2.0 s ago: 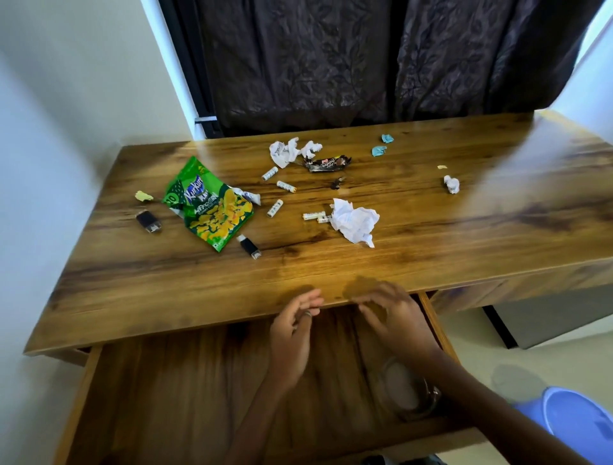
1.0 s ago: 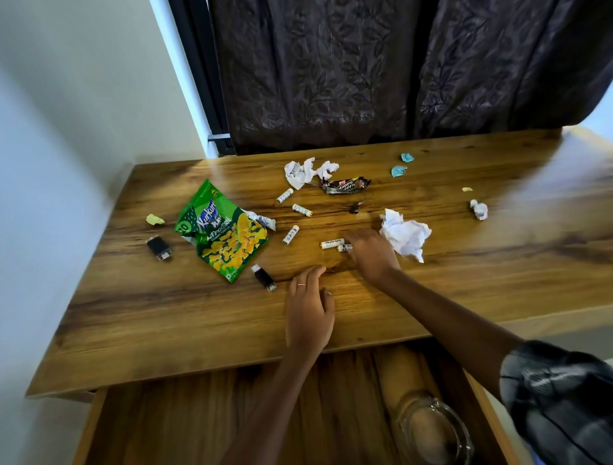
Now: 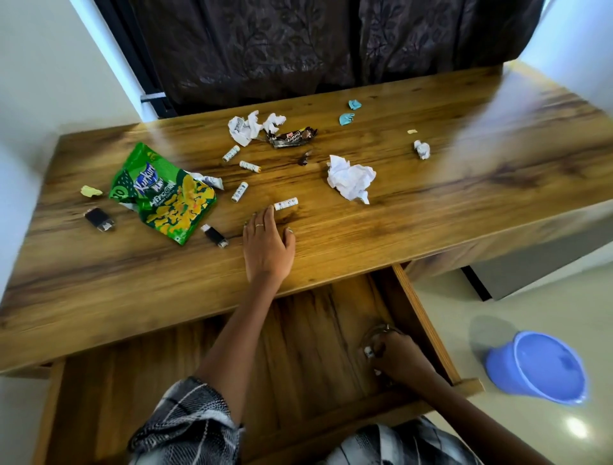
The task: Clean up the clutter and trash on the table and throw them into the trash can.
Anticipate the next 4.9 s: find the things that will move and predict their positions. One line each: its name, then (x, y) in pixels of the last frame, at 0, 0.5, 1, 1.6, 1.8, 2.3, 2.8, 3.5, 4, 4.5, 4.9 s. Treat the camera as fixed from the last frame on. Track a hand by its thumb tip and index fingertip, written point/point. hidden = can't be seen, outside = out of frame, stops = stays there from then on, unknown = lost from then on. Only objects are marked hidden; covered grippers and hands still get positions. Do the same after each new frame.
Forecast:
white battery: (286, 203) (293, 220) (314, 221) (377, 340) (379, 344) (382, 350) stops
white battery: (250, 167) (250, 167) (250, 167) (250, 167) (250, 167) (250, 167) (250, 167) (247, 168) (328, 249) (385, 342) (389, 349)
left hand: (287, 227)/(266, 204) (285, 226)/(268, 208) (279, 227)/(269, 208) (281, 229)/(272, 213) (281, 230)/(274, 214) (281, 231)/(274, 215) (272, 225)/(252, 211) (268, 211)/(239, 198) (265, 211)/(242, 194) (280, 232)/(270, 210) (265, 227)/(247, 206)
right hand: (373, 358)/(369, 358) (302, 228)/(294, 207) (315, 224)/(312, 217) (380, 341)/(377, 342) (382, 343)/(380, 344) (379, 344)/(372, 344) (291, 227)/(285, 225) (258, 171)/(248, 171) (335, 261)/(326, 247) (382, 340)/(374, 321) (349, 297)/(346, 297)

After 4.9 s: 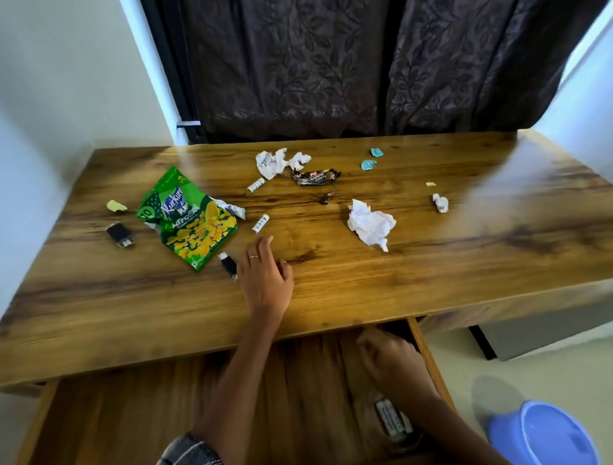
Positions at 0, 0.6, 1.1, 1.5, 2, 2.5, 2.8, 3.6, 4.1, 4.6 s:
white battery: (256, 185) (252, 188) (298, 181) (340, 172) (370, 164) (355, 170) (347, 174) (399, 332) (405, 392) hidden
white battery: (261, 223) (261, 223) (261, 223) (261, 223) (261, 223) (264, 218) (262, 218) (294, 252) (380, 402) (370, 409)
dark brown candy wrapper: (316, 177) (316, 177) (316, 177) (348, 168) (383, 165) (416, 161) stops
teal paper scrap: (369, 165) (369, 165) (369, 165) (369, 165) (388, 159) (424, 152) stops
left hand: (282, 262)/(267, 240) (267, 243)/(251, 226) (267, 245)/(253, 227) (269, 244)/(256, 227) (268, 241)/(255, 226) (269, 241)/(258, 224) (268, 235)/(263, 220) (287, 265)/(288, 247) (378, 409)/(380, 399) (369, 411)/(372, 405)
right hand: (362, 347)/(358, 347) (268, 199)/(249, 181) (288, 206)/(277, 197) (313, 184)/(312, 169) (348, 180)/(357, 163) (366, 167)/(369, 163) (350, 170)/(348, 166) (395, 332)/(393, 314) (404, 391)/(399, 379) (404, 407)/(394, 404)

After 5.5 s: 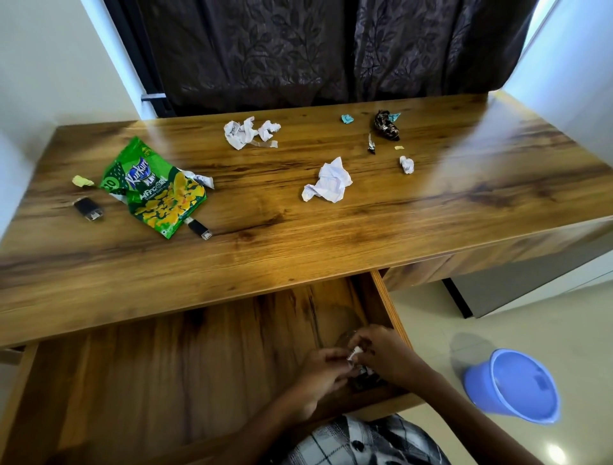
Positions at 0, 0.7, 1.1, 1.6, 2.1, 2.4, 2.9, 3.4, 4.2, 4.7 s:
white battery: (355, 355) (350, 344) stops
slim black USB adapter: (198, 228) (198, 228) (198, 228) (198, 228) (198, 229) (198, 240) (145, 302) (125, 277) (126, 276) (199, 310)
wide black USB adapter: (88, 208) (88, 208) (88, 208) (88, 208) (88, 208) (88, 208) (88, 208) (83, 206) (144, 244) (252, 298)
left hand: (352, 365)/(356, 354) (347, 362)/(339, 336) (345, 366)/(347, 335) (307, 343)/(308, 321) (235, 344)/(232, 334) (219, 340)/(221, 333) (125, 285)/(131, 269) (100, 262)/(102, 250) (100, 261)/(97, 255) (186, 292)/(190, 279)
right hand: (350, 354)/(347, 348) (357, 343)/(354, 332) (346, 358)/(335, 344) (320, 327)/(307, 327) (193, 240)/(190, 222) (196, 242)/(192, 232) (137, 283)/(134, 284) (87, 219)/(78, 216) (138, 251)/(130, 253) (250, 314)/(240, 307)

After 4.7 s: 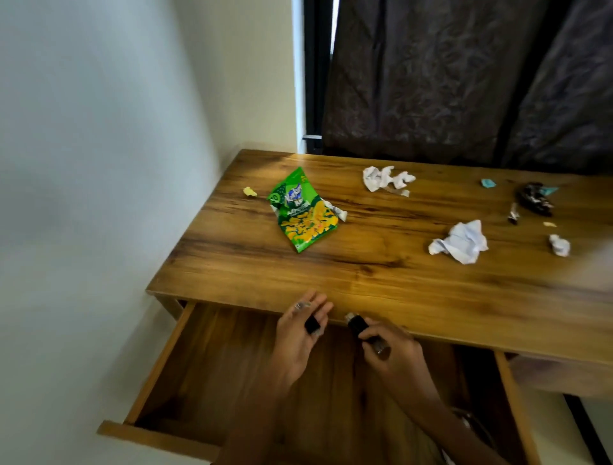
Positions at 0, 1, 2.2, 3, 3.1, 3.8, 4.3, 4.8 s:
slim black USB adapter: (311, 324) (392, 423) (377, 439) (382, 442) (389, 443) (405, 448) (410, 441) (410, 441)
wide black USB adapter: (364, 332) (398, 440) (393, 442) (403, 442) (403, 442) (421, 446) (425, 441) (425, 441)
wooden desk drawer: (333, 398) (333, 398) (333, 398) (333, 398) (333, 398) (333, 398) (318, 403) (327, 365)
left hand: (313, 304)/(315, 294) (399, 427)/(416, 425) (373, 433)/(379, 417) (374, 448)/(376, 415) (381, 450)/(384, 417) (394, 456)/(397, 422) outside/(381, 403) (383, 394)/(370, 336)
right hand: (364, 346)/(357, 336) (405, 431)/(396, 408) (403, 441)/(382, 411) (431, 435)/(418, 430) (434, 434)/(422, 430) (438, 433)/(424, 426) outside/(440, 428) (415, 411)/(430, 351)

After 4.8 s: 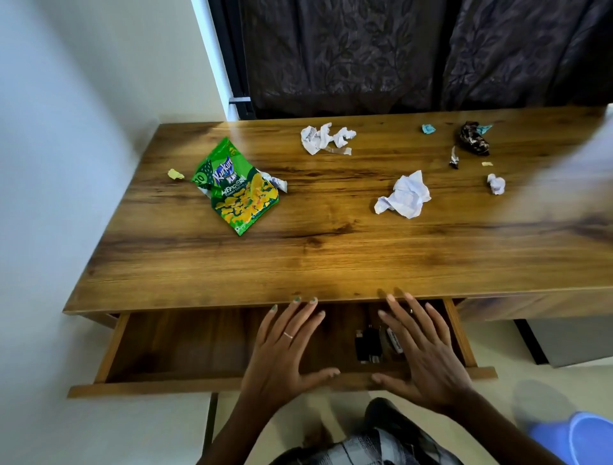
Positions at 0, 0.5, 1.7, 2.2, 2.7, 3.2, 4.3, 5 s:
green Kurkure snack bag: (236, 187) (236, 187) (236, 187) (236, 187) (235, 186) (253, 180) (257, 197) (266, 193)
wooden desk drawer: (284, 347) (284, 315) (342, 304) hidden hidden hidden hidden hidden
left hand: (339, 366)/(321, 311) (331, 308)/(320, 268) (326, 278)/(314, 257) (236, 225)/(203, 217) (225, 183)/(206, 165) (255, 207)/(258, 187) (181, 173)/(188, 166) (260, 185)/(271, 185)
right hand: (372, 375)/(383, 312) (359, 305)/(371, 271) (370, 292)/(357, 274) (300, 238)/(297, 219) (260, 213)/(276, 192) (254, 199)/(249, 182) (257, 209)/(252, 200) (267, 207)/(268, 190)

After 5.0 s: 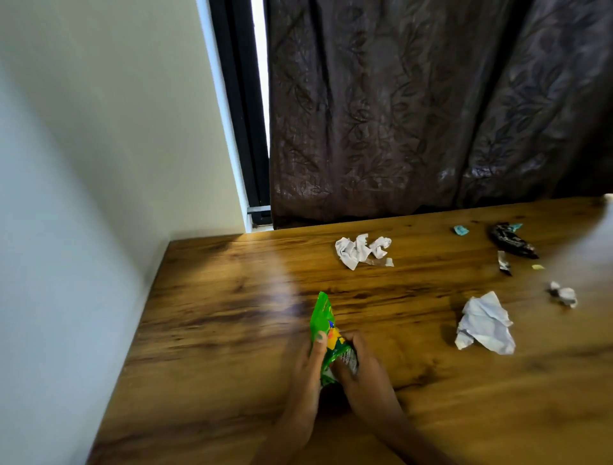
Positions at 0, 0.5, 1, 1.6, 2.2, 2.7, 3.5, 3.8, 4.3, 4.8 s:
large crumpled white paper: (486, 324) (486, 324) (479, 335) outside outside outside outside outside outside hidden
green Kurkure snack bag: (330, 343) (341, 355) (360, 358) (539, 377) outside outside outside outside stops
left hand: (326, 337)/(335, 331) (354, 357)/(351, 345) (372, 363)/(367, 353) (557, 385)/(535, 370) outside outside outside outside outside outside
right hand: (332, 361)/(333, 339) (400, 346)/(387, 318) (466, 336)/(472, 313) outside outside outside outside outside outside outside

